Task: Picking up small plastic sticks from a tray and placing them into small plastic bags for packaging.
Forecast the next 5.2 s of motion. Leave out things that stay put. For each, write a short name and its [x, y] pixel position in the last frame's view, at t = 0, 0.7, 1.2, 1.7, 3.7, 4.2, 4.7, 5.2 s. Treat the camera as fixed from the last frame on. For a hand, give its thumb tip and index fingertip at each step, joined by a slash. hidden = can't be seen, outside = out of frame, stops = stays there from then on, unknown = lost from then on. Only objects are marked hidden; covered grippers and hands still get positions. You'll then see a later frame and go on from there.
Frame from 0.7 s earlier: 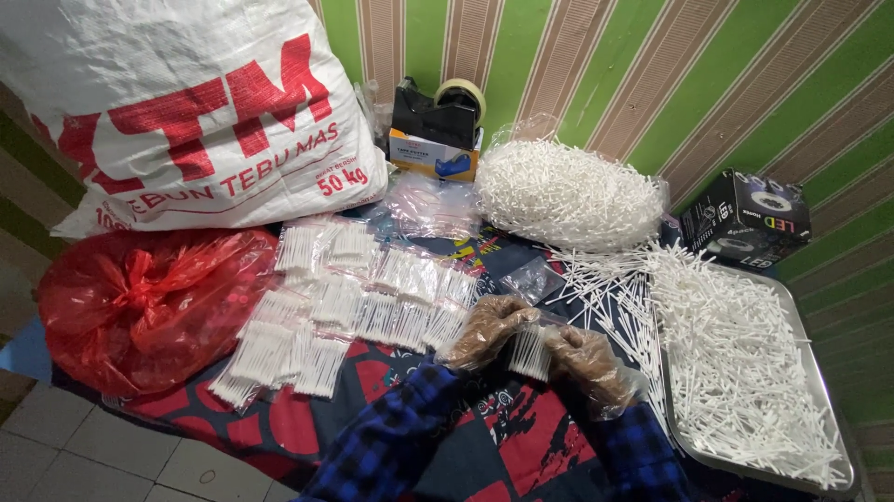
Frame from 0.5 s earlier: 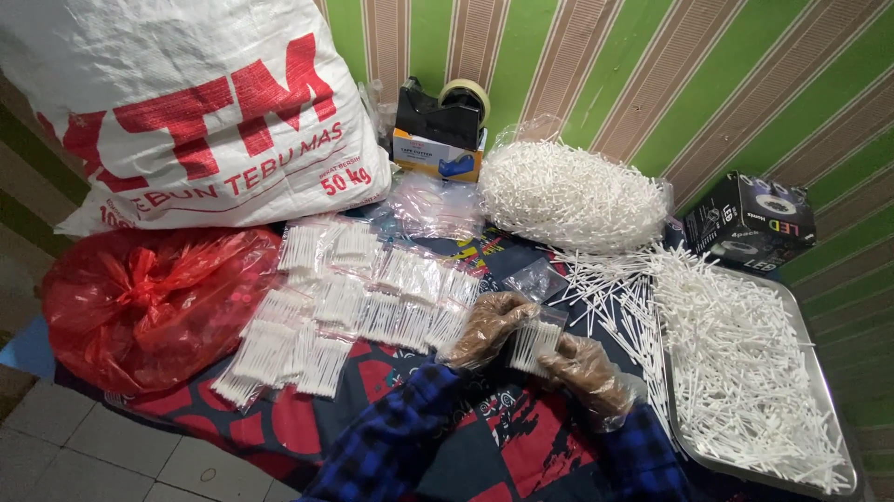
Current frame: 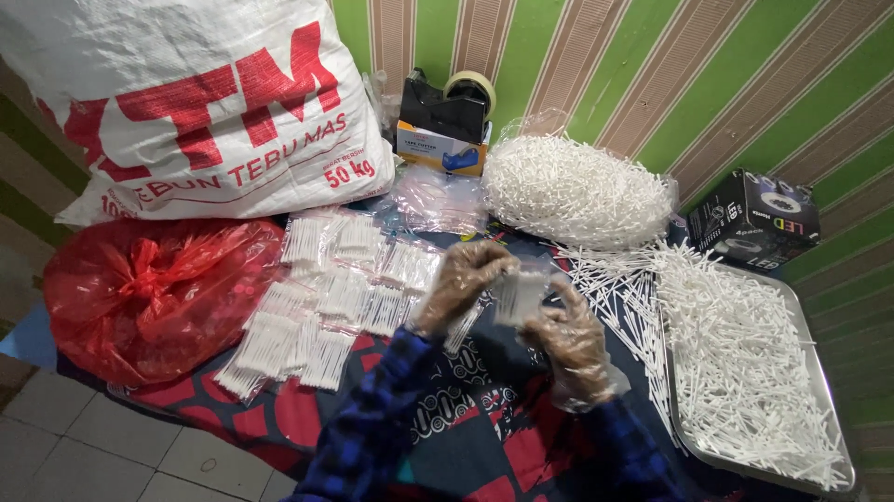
small clear bag of white sticks: [518, 297] [450, 276] [455, 274] [456, 275] [469, 273] stops
small bunch of white plastic sticks: hidden hidden hidden hidden [613, 292] [612, 305] [596, 308] [580, 305]
left hand: [510, 262]/[512, 262] [468, 249]/[456, 242] [456, 246]/[461, 239] [462, 232]/[456, 226] [577, 328]/[582, 321] [578, 325]/[585, 320] [585, 310]/[588, 304] [581, 302]/[579, 305]
right hand: [521, 332]/[545, 280] [468, 305]/[468, 296] [457, 288]/[475, 286] [472, 290]/[483, 278] [627, 302]/[622, 302] [676, 308]/[672, 328] [596, 305]/[599, 297] [586, 314]/[577, 299]

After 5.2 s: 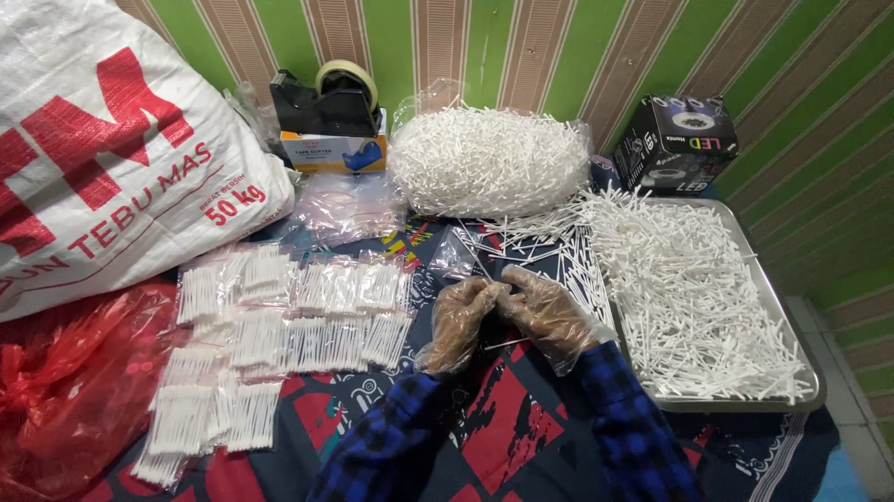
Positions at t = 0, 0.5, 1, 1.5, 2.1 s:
left hand: [500, 287]/[499, 290] [502, 286]/[499, 282] [511, 303]/[513, 294] [513, 305]/[512, 296] [492, 286]/[491, 282]
right hand: [505, 300]/[496, 285] [522, 291]/[521, 289] [520, 281]/[517, 289] [527, 274]/[527, 256] [527, 268]/[528, 279]

